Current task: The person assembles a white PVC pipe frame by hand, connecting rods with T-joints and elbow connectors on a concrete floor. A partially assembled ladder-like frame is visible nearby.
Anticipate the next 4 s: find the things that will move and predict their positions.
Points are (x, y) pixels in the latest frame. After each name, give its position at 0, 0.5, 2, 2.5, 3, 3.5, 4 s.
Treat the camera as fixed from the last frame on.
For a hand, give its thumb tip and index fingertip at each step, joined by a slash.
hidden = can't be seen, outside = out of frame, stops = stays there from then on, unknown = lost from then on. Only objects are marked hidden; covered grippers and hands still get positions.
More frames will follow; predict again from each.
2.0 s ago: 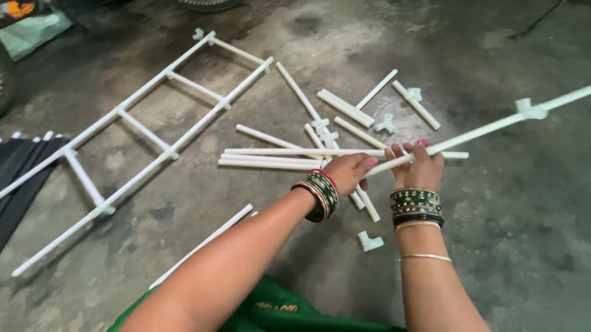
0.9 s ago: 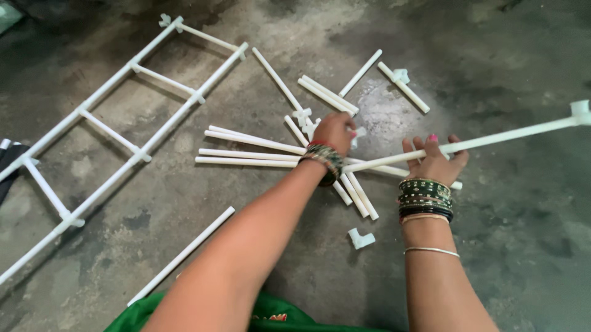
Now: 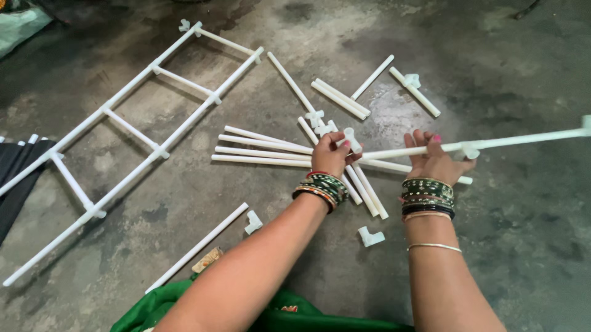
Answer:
long white pipe assembly with joints: (476, 145) (467, 147) (471, 124) (469, 142) (474, 142) (473, 142) (474, 149)
white plastic T-joint: (351, 140) (348, 154) (358, 175) (349, 175) (364, 182) (362, 188) hidden
left hand: (347, 143)/(345, 135) (350, 153)/(336, 145) (358, 173)/(360, 191) (364, 175)/(356, 172) (377, 185)/(365, 173) (362, 167)/(377, 184) (383, 199)/(377, 186)
right hand: (432, 141)/(475, 153) (425, 141)/(465, 149) (425, 139)/(461, 140) (426, 144)/(437, 140) (438, 147)/(427, 141) (436, 148)/(428, 151) (431, 154)/(428, 164)

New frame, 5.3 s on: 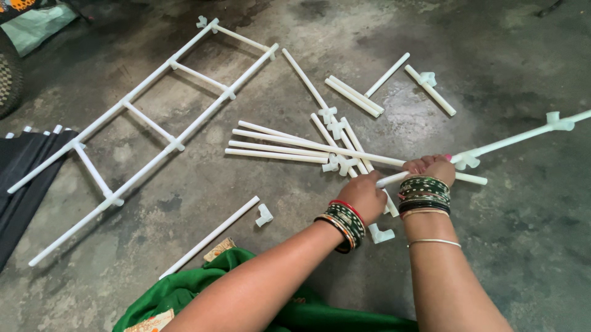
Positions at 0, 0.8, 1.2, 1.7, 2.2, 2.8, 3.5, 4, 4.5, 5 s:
long white pipe assembly with joints: (485, 149) (451, 124) (447, 149) (406, 147) (405, 152) (406, 149) (429, 140) (419, 148) (431, 153) (424, 154)
white plastic T-joint: hidden (296, 181) (282, 190) (263, 203) (240, 197) (241, 197) (265, 214) stops
left hand: (380, 190)/(380, 181) (311, 167)/(318, 168) (313, 177)/(310, 184) (383, 162)/(373, 152) (364, 166)/(356, 168) (364, 166)/(353, 167) (380, 185)/(367, 169) (374, 159)/(371, 180) (386, 171)/(371, 184) (389, 181)/(380, 166)
right hand: (441, 154)/(436, 162) (455, 139)/(442, 128) (448, 147)/(445, 144) (429, 139)/(416, 131) (452, 141)/(446, 133) (455, 138)/(443, 131) (403, 140)/(407, 139) (405, 145)/(410, 142) (413, 151)/(415, 148) (411, 147)/(413, 147)

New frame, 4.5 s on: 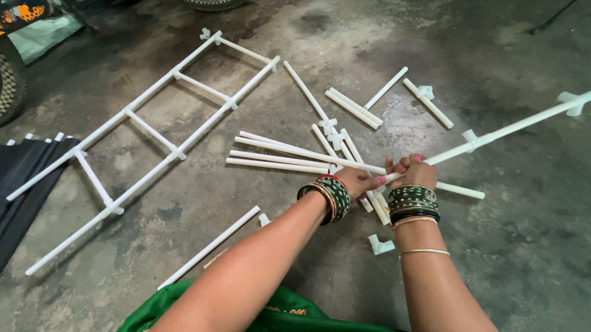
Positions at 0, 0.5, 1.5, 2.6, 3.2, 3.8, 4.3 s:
long white pipe assembly with joints: (429, 162) (423, 163) (411, 150) (410, 163) (416, 163) (439, 156) (464, 140)
white plastic T-joint: (266, 222) (266, 223) hidden hidden hidden hidden (357, 189)
left hand: (386, 179)/(370, 192) (388, 189)/(379, 174) (382, 191)/(365, 176) (374, 184)/(371, 178) (364, 186)/(362, 188) (349, 192)/(349, 198) (359, 174)/(368, 178)
right hand: (411, 160)/(414, 157) (410, 156)/(411, 155) (405, 145)/(403, 147) (415, 154)/(408, 153) (427, 152)/(420, 149) (448, 147)/(443, 142) (422, 143)/(422, 140)

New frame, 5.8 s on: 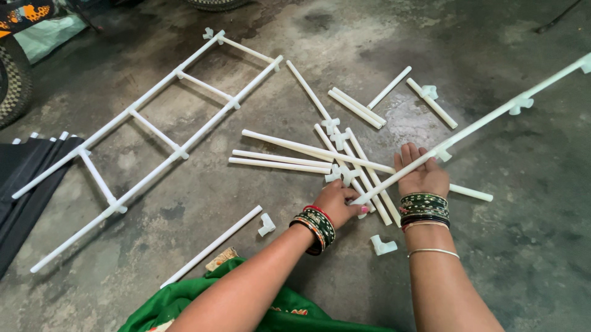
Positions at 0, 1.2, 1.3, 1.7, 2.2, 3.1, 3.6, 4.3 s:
long white pipe assembly with joints: (473, 128) (473, 127) (477, 121) (481, 120) (479, 122) (488, 121) (489, 118) (482, 125)
white plastic T-joint: (362, 202) (364, 193) (375, 181) (390, 174) (389, 177) (394, 181) stops
long white pipe: (366, 164) (366, 164) (366, 164) (366, 164) (366, 164) (366, 164) (364, 143) (351, 144)
left hand: (367, 211)/(359, 200) (367, 184)/(358, 187) (376, 173)/(368, 175) (380, 178)/(380, 173) (333, 181)/(336, 174) (356, 197)/(366, 192) (336, 186)/(347, 182) (293, 188)/(291, 165)
right hand: (433, 158)/(420, 147) (428, 151)/(416, 145) (408, 148)/(401, 146) (421, 150)/(404, 146) (407, 152)/(396, 154) (406, 154)/(399, 156) (411, 152)/(406, 155) (406, 154)/(401, 157)

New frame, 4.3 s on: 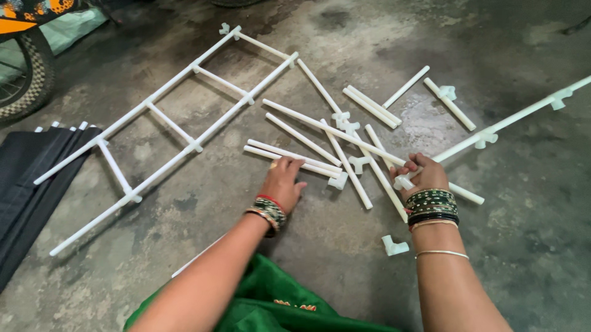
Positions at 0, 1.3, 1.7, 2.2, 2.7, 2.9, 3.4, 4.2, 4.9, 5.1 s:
long white pipe assembly with joints: (499, 126) (506, 102) (503, 106) (509, 103) (512, 105) (508, 107) (507, 113) (505, 120) (462, 117) (471, 112)
white plastic T-joint: (404, 182) (407, 164) (406, 166) (407, 166) (408, 166) (406, 164) (403, 160) (410, 167) (415, 145) (422, 145)
short white pipe: (369, 109) (351, 99) (353, 106) (349, 114) (383, 155) (361, 173) (367, 180) (382, 167) (394, 156) (403, 154)
short white pipe: (374, 105) (360, 100) (360, 105) (370, 98) stops
left hand: (303, 184)/(302, 162) (369, 134)/(384, 113) (369, 137)/(386, 122) (380, 135)/(385, 137) (388, 158)/(407, 143) (383, 167)/(400, 141) (390, 169)/(393, 157) (400, 166)/(393, 171) (392, 163)/(384, 162) (391, 184)/(399, 169)
right hand: (418, 154)/(413, 157) (426, 138)/(413, 135) (425, 141)/(412, 137) (426, 140)/(412, 136) (430, 141)/(415, 140) (429, 140)/(415, 141) (429, 136)/(418, 144) (432, 141)/(426, 150) (424, 136)/(422, 137) (425, 137)/(427, 130)

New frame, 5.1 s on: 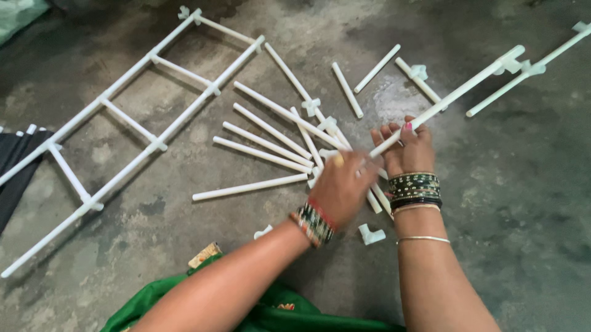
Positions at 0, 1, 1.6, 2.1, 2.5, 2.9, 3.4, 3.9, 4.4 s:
long white pipe assembly with joints: (452, 97) (438, 128) (471, 126) (478, 124) (475, 130) (471, 132) (469, 133) (464, 137) (454, 136)
white plastic T-joint: (404, 134) (430, 130) (455, 131) (469, 129) (466, 133) (462, 134) (460, 136) (455, 138) (445, 138)
short white pipe: (384, 146) (379, 142) (397, 143) (409, 151) (408, 151) (406, 152) (405, 152) (403, 153) (400, 155)
white plastic pipe connector: hidden (359, 180) (347, 176) (364, 167) (364, 164) (364, 166) (362, 165) hidden hidden
left hand: (371, 179)/(379, 163) (362, 166)/(366, 161) (358, 158)/(360, 154) (369, 172)/(367, 160) (368, 170)/(368, 159) (368, 171)/(366, 163) (366, 170)/(362, 161) (372, 167)/(370, 159) (372, 168)/(369, 161)
right hand: (406, 126)/(408, 118) (421, 118)/(435, 117) (443, 121)/(472, 129) (457, 129)/(439, 130) (450, 130)/(437, 132) (448, 131)/(434, 133) (447, 132)/(432, 134) (442, 133)/(428, 143) (426, 135)/(420, 144)

